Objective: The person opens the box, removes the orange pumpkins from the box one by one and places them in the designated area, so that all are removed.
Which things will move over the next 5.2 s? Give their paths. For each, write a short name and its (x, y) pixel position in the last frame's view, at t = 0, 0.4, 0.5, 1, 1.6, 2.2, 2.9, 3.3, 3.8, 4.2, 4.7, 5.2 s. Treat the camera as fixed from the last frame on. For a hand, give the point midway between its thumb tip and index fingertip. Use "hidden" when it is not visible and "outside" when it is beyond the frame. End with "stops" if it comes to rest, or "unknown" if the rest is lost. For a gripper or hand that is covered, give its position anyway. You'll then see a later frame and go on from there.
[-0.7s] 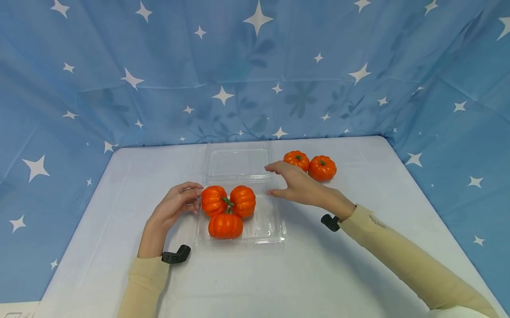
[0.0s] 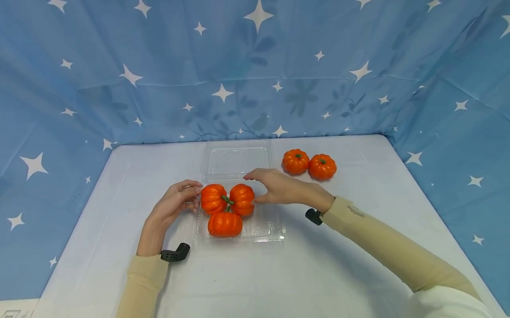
small orange pumpkin: (242, 200) (242, 200) (242, 201) (242, 202) (243, 202) (247, 200) (251, 198) (254, 194) (270, 187) (286, 180) (298, 182) (302, 186)
right hand: (252, 191) (243, 196) (243, 196) (244, 201) (245, 202) (252, 199) (258, 196) (263, 194) (280, 188) (296, 181) (308, 182) (310, 185)

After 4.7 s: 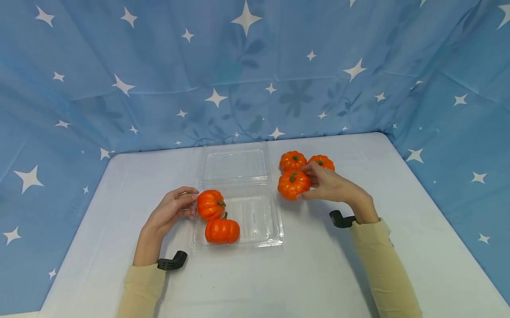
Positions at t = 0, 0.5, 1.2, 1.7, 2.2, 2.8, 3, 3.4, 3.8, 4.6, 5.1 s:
small orange pumpkin: (294, 185) (299, 188) (301, 188) (303, 184) stops
right hand: (304, 185) (307, 188) (311, 189) (314, 191) (314, 184) (315, 177) (311, 176) (303, 177) (298, 179) (272, 192) (254, 208)

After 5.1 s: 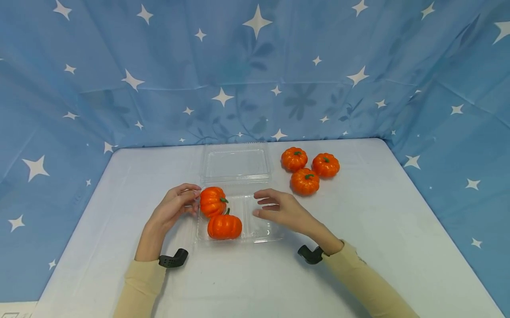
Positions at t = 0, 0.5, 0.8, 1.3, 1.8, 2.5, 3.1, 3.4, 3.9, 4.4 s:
small orange pumpkin: (225, 227) (225, 227) (225, 227) (224, 227) (227, 227) (233, 224) (240, 218) (245, 214) (255, 208) (268, 203)
right hand: (258, 205) (241, 220) (233, 222) (228, 228) (230, 229) (238, 225) (245, 220) (251, 216) (263, 210) (276, 207)

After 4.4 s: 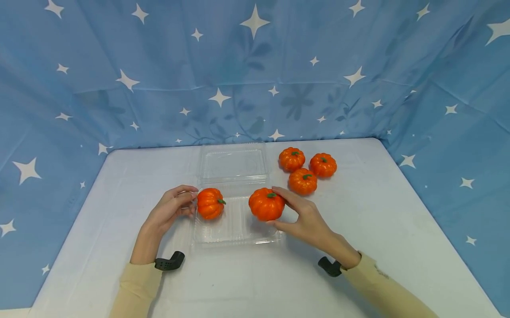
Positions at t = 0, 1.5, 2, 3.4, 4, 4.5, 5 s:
small orange pumpkin: (267, 204) (326, 190) (331, 189) (325, 186) stops
right hand: (275, 207) (334, 193) (341, 192) (335, 188) (334, 186) (323, 179) (297, 179)

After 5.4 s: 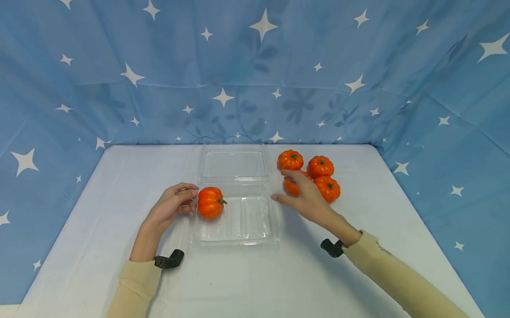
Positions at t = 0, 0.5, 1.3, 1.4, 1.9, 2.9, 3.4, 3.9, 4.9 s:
right hand: (281, 184) (259, 186) (231, 194) (228, 195) (218, 199) (215, 202) (215, 201) (215, 205) (222, 205)

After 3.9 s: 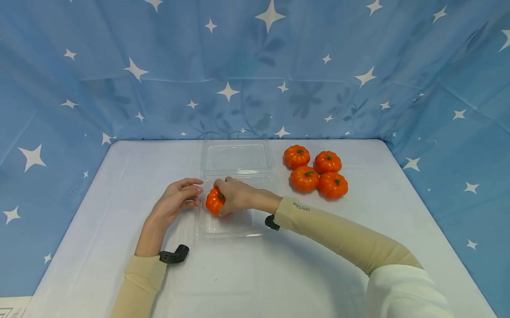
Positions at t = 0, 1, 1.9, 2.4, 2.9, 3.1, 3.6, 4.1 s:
small orange pumpkin: (218, 201) (223, 199) (244, 197) (265, 194) (291, 195) (300, 194) (312, 201) (312, 204)
right hand: (221, 201) (227, 202) (249, 197) (270, 195) (297, 195) (307, 195) (318, 200) (317, 203)

